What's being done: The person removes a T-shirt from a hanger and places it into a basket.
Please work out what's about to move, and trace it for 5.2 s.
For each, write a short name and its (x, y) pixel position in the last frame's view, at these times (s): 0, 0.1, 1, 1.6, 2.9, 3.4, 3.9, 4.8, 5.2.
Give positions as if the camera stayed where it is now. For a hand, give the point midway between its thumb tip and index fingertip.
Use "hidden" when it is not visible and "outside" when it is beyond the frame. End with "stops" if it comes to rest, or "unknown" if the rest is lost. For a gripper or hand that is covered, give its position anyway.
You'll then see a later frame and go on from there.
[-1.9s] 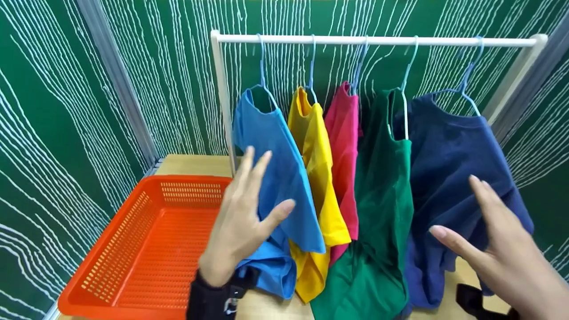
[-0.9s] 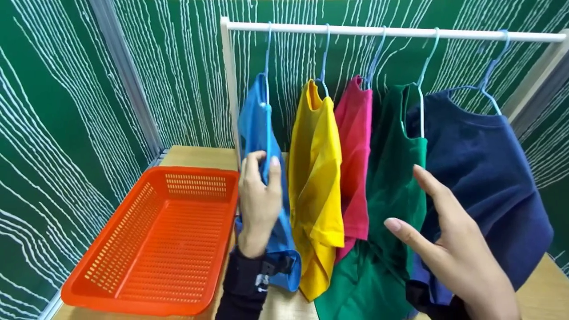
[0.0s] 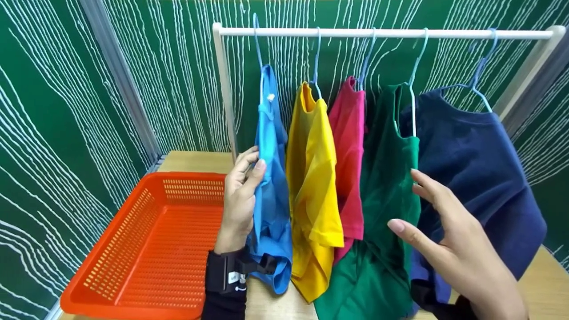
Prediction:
light blue T-shirt: (271, 182) (272, 182) (280, 171) (294, 174) (294, 191) (299, 193) (308, 198) (319, 201) (319, 219)
light blue wire hanger: (262, 68) (263, 67) (285, 67) (353, 131) (354, 160) (370, 155) (391, 153) (404, 155) (392, 161)
left hand: (277, 157) (275, 156) (307, 203) (337, 272) (364, 263) (376, 296) (382, 306) (352, 266) (322, 225)
right hand: (414, 196) (411, 196) (382, 188) (378, 163) (370, 171) (386, 163) (407, 159) (421, 158) (409, 166)

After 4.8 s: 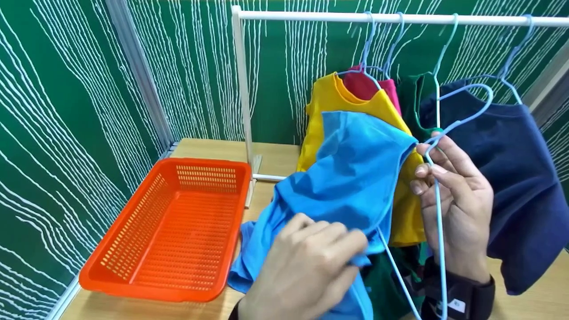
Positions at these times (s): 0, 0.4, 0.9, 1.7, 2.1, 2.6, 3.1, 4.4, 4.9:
light blue T-shirt: (342, 187) (343, 205) (336, 200) (315, 200) (301, 209) (298, 219) (296, 220) (194, 162) (178, 166)
light blue wire hanger: (430, 144) (417, 150) (395, 171) (391, 180) (392, 181) (395, 180) (394, 180) (406, 166) (366, 150)
left hand: (372, 257) (342, 213) (346, 212) (317, 186) (309, 200) (306, 222) (302, 217) (197, 157) (182, 165)
right hand: (448, 148) (435, 156) (412, 169) (410, 170) (412, 172) (414, 173) (414, 173) (421, 165) (380, 160)

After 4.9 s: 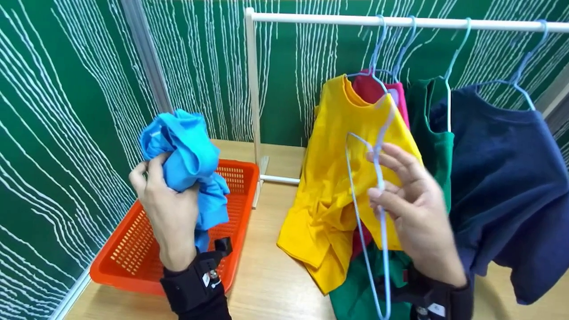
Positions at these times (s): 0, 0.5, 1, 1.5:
light blue T-shirt: (189, 164) (189, 174) (187, 182) (191, 187)
light blue wire hanger: (376, 153) (310, 76) (309, 62) (311, 71)
left hand: (193, 163) (193, 177) (189, 186) (195, 191)
right hand: (390, 163) (325, 88) (317, 63) (322, 75)

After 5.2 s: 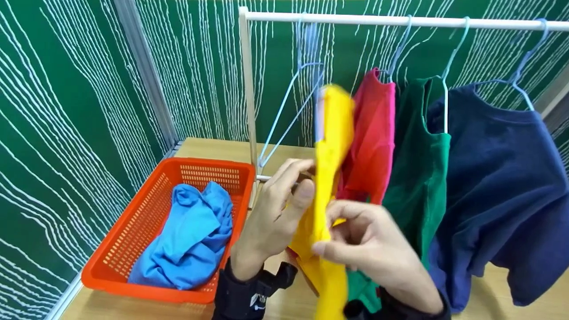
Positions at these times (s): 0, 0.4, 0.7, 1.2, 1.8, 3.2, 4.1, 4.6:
yellow T-shirt: (327, 191) (327, 211) (336, 195) (340, 220) (341, 204) (334, 208) (335, 209) (345, 210)
light blue wire hanger: (318, 96) (326, 130) (380, 166) (364, 169) (368, 168) (380, 160) (386, 158) (406, 157)
left hand: (330, 175) (341, 203) (381, 249) (376, 222) (377, 239) (380, 289) (373, 311) (381, 312)
right hand: (329, 236) (369, 190) (386, 160) (374, 167) (379, 166) (413, 149) (410, 149) (416, 150)

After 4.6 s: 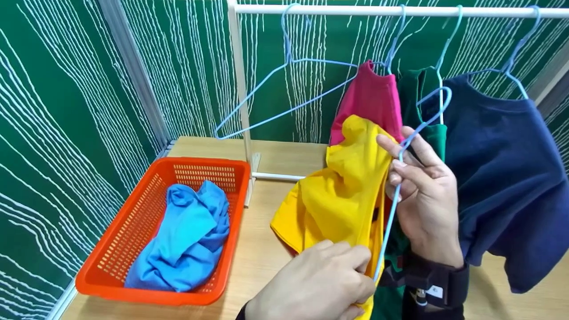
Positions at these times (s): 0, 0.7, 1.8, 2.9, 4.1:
yellow T-shirt: (342, 204) (352, 210) (311, 184) (318, 221) (315, 215)
light blue wire hanger: (402, 149) (428, 158) (394, 173) (390, 176) (368, 47)
left hand: (381, 307) outside (309, 176) (332, 222) (321, 210)
right hand: (413, 142) (438, 151) (395, 176) (411, 181) (378, 59)

